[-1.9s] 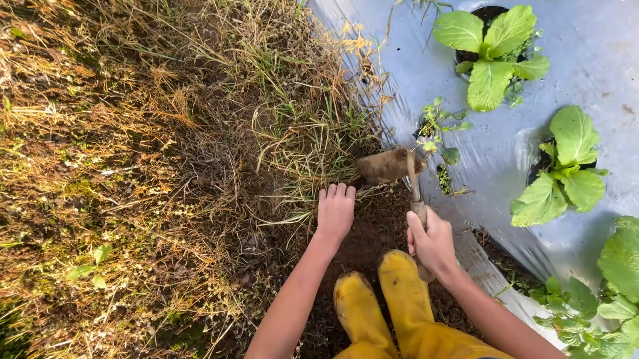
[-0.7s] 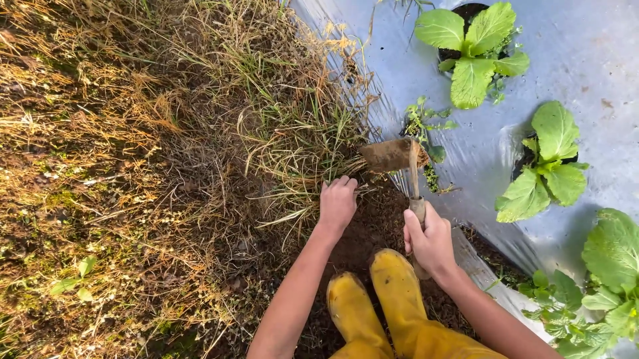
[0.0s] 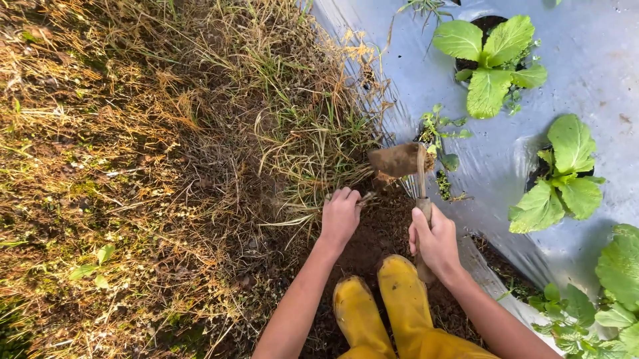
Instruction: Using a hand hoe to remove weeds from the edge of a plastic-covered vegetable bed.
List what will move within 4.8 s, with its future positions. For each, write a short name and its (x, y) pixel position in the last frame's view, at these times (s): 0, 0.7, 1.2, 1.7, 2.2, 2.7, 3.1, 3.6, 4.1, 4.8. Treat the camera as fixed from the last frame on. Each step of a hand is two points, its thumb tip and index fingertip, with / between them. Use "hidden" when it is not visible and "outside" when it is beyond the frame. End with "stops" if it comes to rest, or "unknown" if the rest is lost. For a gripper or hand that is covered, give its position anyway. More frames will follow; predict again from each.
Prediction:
hand hoe with wooden handle: (421, 179) (392, 181) (395, 184) (407, 181) (389, 186) (396, 196) (394, 199) (390, 193) (385, 179) (394, 188)
clump of grassy weeds: (324, 192) (317, 194) (336, 195) (340, 182) (331, 190) (332, 192) (331, 196) (331, 197) (319, 199) (313, 201)
left hand: (360, 204)/(357, 202) (350, 208)/(348, 205) (378, 207)/(377, 195) (375, 194)/(371, 193) (366, 197)/(363, 200) (369, 202)/(365, 201) (369, 205)/(368, 202) (368, 206)/(364, 203) (352, 209)/(351, 206) (345, 215)/(341, 209)
right hand: (414, 207)/(408, 233) (397, 198)/(385, 214) (397, 205)/(386, 221) (409, 200)/(396, 214) (394, 203)/(384, 219) (400, 217)/(386, 233) (398, 220)/(385, 236) (395, 212)/(382, 229) (387, 196)/(376, 211) (400, 208)/(386, 225)

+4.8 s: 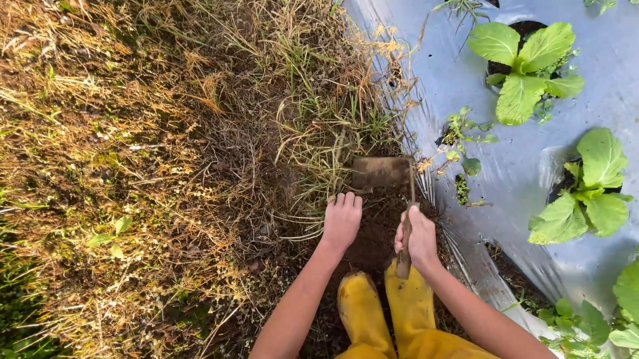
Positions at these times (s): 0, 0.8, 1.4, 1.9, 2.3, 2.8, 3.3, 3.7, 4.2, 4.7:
hand hoe with wooden handle: (412, 186) (418, 178) (418, 185) (430, 181) (431, 183) (416, 194) (417, 195) (427, 195) (433, 186) (421, 188)
left hand: (358, 210)/(354, 204) (347, 203)/(347, 202) (347, 211)/(346, 205) (349, 212)/(346, 205) (348, 211)/(345, 205) (349, 208)/(345, 203) (350, 205)/(344, 203) stops

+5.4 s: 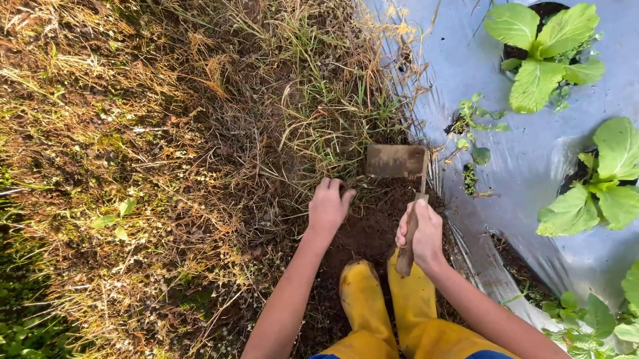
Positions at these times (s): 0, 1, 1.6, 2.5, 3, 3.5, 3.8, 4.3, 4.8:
hand hoe with wooden handle: (423, 179) (385, 180) (384, 183) (389, 189) (393, 197) (402, 181) (405, 194) (411, 190) (418, 200)
clump of grassy weeds: (323, 176) (324, 182) (324, 182) (323, 187) (321, 194) (316, 184) (315, 186) (328, 185) (329, 188)
left hand: (355, 192)/(340, 185) (354, 202)/(350, 196) (355, 203)/(351, 197) (354, 210)/(350, 204) (351, 217)/(346, 209) (339, 203)/(332, 195) (336, 207)/(331, 196) (358, 200)/(365, 196) (358, 204)/(363, 199)
right hand: (421, 200)/(406, 212) (387, 199)/(378, 218) (386, 204)/(377, 224) (391, 210)/(386, 231) (398, 218)/(392, 239) (405, 201)/(395, 222) (409, 214)/(400, 234) (416, 211)/(403, 231) (423, 223)/(410, 243)

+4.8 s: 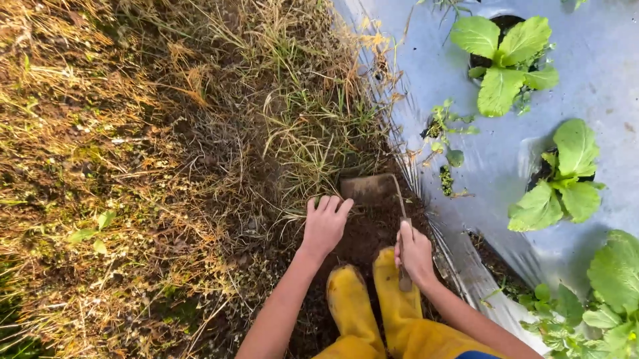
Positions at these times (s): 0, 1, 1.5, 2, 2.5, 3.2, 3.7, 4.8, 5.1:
hand hoe with wooden handle: (401, 201) (405, 184) (421, 182) (400, 182) (405, 188) (405, 190) (403, 192) (403, 181) (401, 184)
clump of grassy weeds: (315, 193) (338, 191) (340, 190) (323, 195) (341, 191) (347, 184) (345, 187) (316, 192) (323, 191)
left hand: (344, 208)/(349, 203) (379, 209)/(384, 206) (376, 214)/(377, 202) (358, 215)/(353, 210) (382, 211)/(371, 201) (375, 197)/(374, 200) (374, 202)/(373, 202) (339, 207)/(336, 209) (354, 204)/(356, 201)
right hand: (407, 224)/(395, 244) (411, 208)/(400, 227) (422, 205)/(407, 222) (403, 202)/(389, 220) (405, 209)/(390, 223) (399, 211)/(386, 226) (398, 214)/(386, 228) (402, 202)/(388, 216) (403, 205)/(387, 219)

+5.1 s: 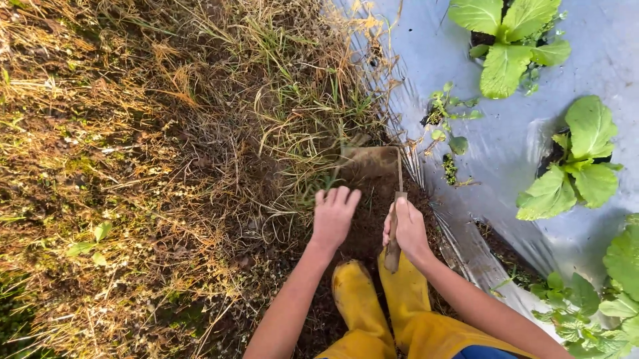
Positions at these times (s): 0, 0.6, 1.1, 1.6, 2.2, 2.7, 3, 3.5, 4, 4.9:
hand hoe with wooden handle: (400, 177) (409, 175) (410, 181) (409, 191) (402, 183) (401, 176) (392, 179) (404, 173) (398, 183) (389, 187)
clump of grassy weeds: (321, 187) (338, 177) (337, 175) (338, 173) (306, 187) (309, 191) (299, 197) (298, 196) (299, 197) (304, 190)
left hand: (353, 200)/(355, 196) (373, 196)/(367, 187) (367, 189)/(364, 188) (367, 186)/(366, 185) (329, 201)/(330, 199) (340, 209)/(335, 202) (328, 215)/(321, 209) (330, 214)/(322, 201) (325, 206)/(322, 202) (333, 203)/(323, 200)
right hand: (403, 199)/(387, 215) (410, 198)/(395, 214) (410, 204)/(396, 219) (408, 214)/(395, 230) (403, 204)/(388, 217) (401, 196)/(385, 212) (397, 199)/(381, 215) (405, 192)/(388, 206) (402, 204)/(387, 221) (395, 209)/(381, 225)

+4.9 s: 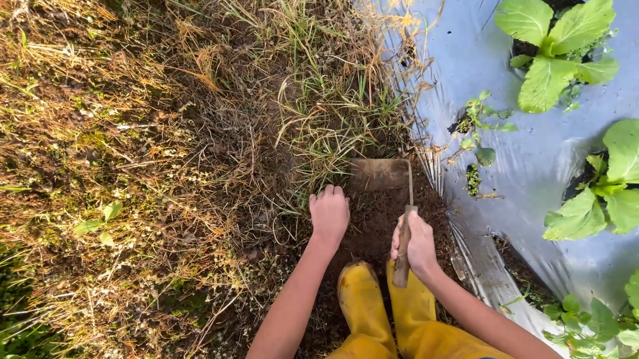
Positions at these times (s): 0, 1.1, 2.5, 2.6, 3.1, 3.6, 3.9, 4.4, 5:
hand hoe with wooden handle: (410, 189) (423, 175) (407, 172) (385, 185) (386, 176) (371, 186) (398, 164) (394, 166) (398, 193)
clump of grassy weeds: (318, 184) (313, 193) (310, 201) (311, 202) (302, 187) (301, 195) (302, 199) (298, 203) (315, 201)
left hand: (347, 201)/(338, 197) (341, 209)/(337, 209) (339, 221)/(334, 218) (341, 223)/(334, 219) (326, 194)/(313, 189) (324, 199)/(322, 203) (325, 211)/(322, 212) (325, 217)/(317, 216) (345, 218)/(340, 205)
right hand: (414, 212)/(398, 228) (424, 195)/(404, 209) (411, 196)/(394, 210) (393, 205)/(379, 223) (394, 198)/(378, 214) (381, 204)/(368, 224) (402, 186)/(384, 203) (399, 187)/(382, 205) (406, 213)/(391, 232)

